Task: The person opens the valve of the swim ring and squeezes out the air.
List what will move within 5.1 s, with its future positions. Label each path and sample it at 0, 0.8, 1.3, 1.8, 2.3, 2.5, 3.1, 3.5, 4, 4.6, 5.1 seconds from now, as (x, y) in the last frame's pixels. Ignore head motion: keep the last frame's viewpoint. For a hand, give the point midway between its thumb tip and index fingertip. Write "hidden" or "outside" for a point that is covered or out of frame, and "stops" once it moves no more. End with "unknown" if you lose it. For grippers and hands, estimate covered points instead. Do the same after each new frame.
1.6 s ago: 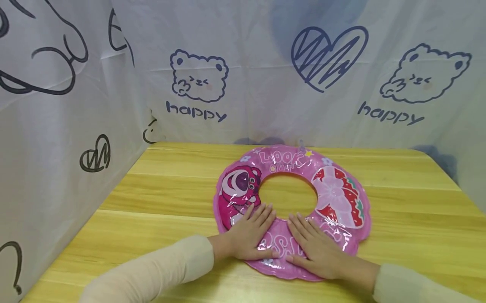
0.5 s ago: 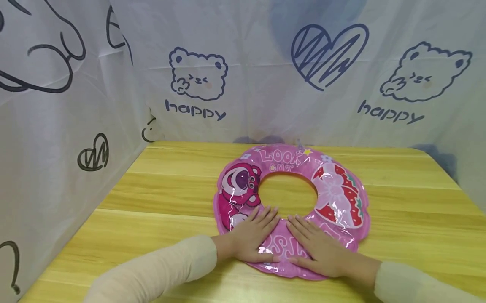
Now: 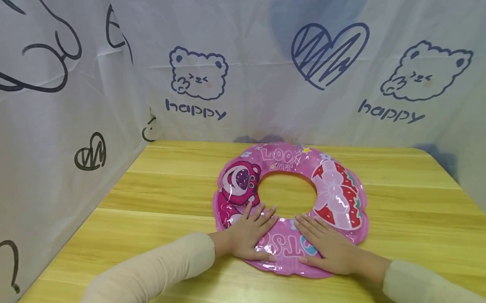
left hand: (273, 232) (267, 217) (266, 217) (265, 216) (265, 210) (262, 204) (256, 189) (256, 189) (258, 188) (252, 183) (252, 180)
right hand: (292, 235) (299, 223) (301, 222) (300, 222) (303, 213) (303, 211) (311, 199) unknown

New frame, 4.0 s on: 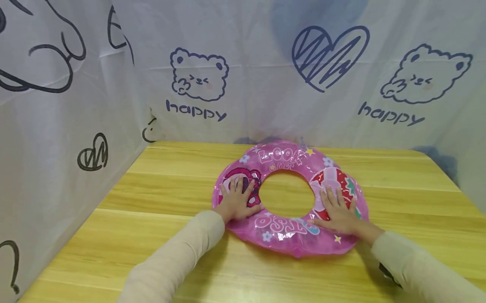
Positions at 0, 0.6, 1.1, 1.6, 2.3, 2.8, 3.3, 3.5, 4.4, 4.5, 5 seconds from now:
pink inflatable swim ring: (289, 199) (289, 201) (290, 202) (289, 199) (294, 203) (302, 211) (302, 209) (301, 208) (297, 205) stops
left hand: (257, 190) (252, 185) (252, 181) (252, 184) (255, 188) (257, 197) (266, 230) (270, 242) (291, 279) (291, 279) (243, 202)
right hand: (310, 200) (311, 196) (318, 191) (315, 193) (304, 197) (292, 233) (320, 220) (329, 213) (338, 196) (336, 194) (290, 213)

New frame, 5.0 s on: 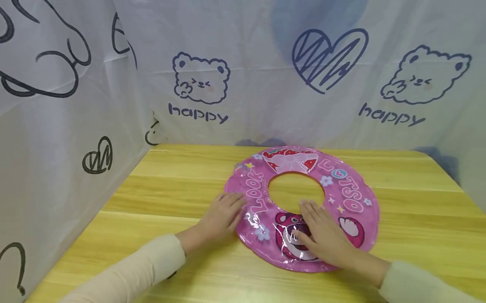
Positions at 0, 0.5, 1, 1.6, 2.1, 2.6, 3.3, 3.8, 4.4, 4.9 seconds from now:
left hand: (245, 203) (231, 194) (235, 213) (252, 249) (261, 266) unknown
right hand: (292, 213) (274, 222) (294, 228) (324, 220) (326, 220) (330, 217) (321, 223) (320, 225) (310, 227) (292, 233)

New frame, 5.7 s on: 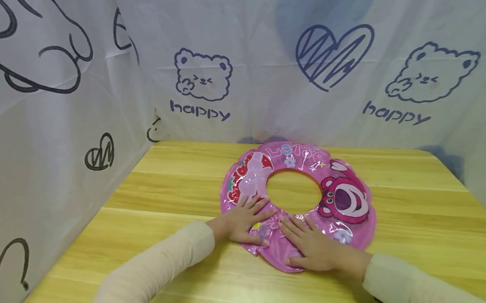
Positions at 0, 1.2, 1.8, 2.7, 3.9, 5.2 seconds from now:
left hand: (268, 222) (266, 225) (253, 186) (254, 195) (262, 220) (273, 228)

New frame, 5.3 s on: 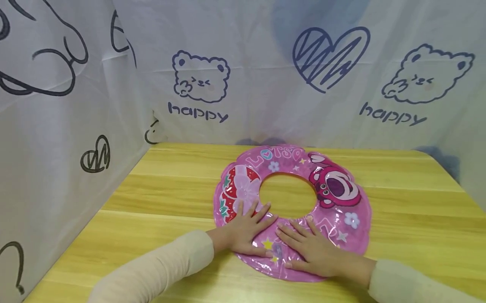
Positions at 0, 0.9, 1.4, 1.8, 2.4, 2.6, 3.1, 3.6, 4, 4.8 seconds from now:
left hand: (271, 230) (254, 178) (252, 184) (255, 179) (267, 171) (265, 173) unknown
right hand: (276, 242) (316, 183) (314, 190) (306, 176) (289, 172) (288, 173) (291, 177) (304, 201) (303, 204) unknown

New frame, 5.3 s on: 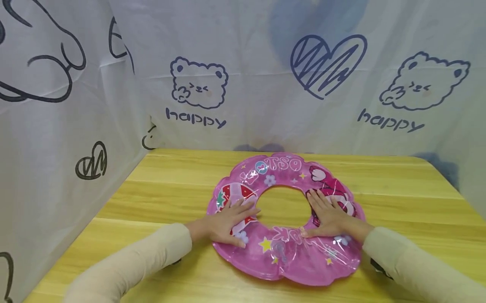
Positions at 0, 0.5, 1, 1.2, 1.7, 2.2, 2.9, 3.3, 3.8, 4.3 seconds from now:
left hand: (252, 222) (254, 227) (255, 228) (257, 228) (263, 241) (265, 243) (239, 203) (241, 201) (247, 203) (251, 216)

